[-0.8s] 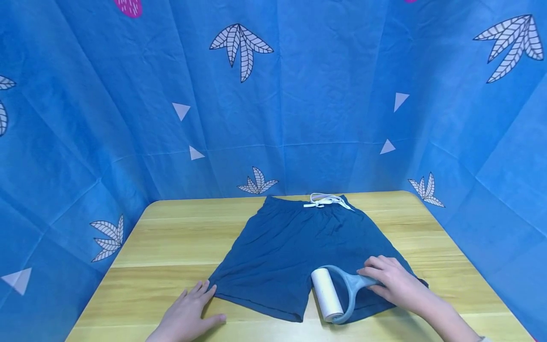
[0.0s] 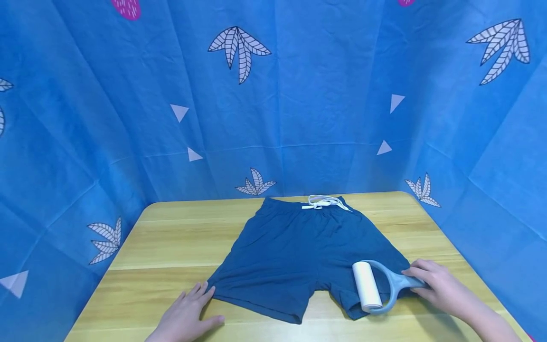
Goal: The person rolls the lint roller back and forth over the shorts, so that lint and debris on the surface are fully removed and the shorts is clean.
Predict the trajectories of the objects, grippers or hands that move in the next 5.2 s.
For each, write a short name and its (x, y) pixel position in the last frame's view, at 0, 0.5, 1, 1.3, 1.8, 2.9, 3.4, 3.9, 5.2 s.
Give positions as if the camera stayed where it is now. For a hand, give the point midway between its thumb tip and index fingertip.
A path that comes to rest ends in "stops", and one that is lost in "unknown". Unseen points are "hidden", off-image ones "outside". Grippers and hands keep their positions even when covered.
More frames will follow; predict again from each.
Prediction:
blue lint roller with white roll: (379, 284) (416, 287) (449, 287) (439, 277) (390, 270) (447, 286) (459, 284) (439, 261) (403, 210)
right hand: (401, 281) (447, 289) (474, 290) (471, 284) (414, 268) (474, 293) (498, 295) (465, 273) (425, 222)

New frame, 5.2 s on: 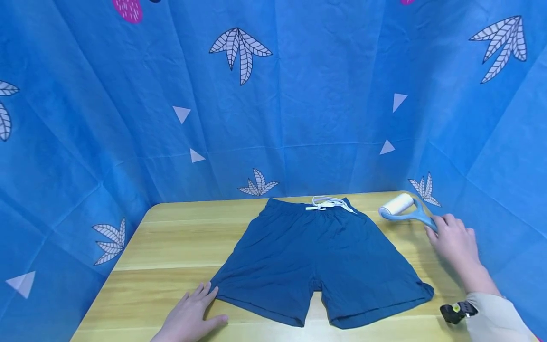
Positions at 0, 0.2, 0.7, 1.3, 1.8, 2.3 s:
right hand: (428, 222) (425, 219) (419, 217) stops

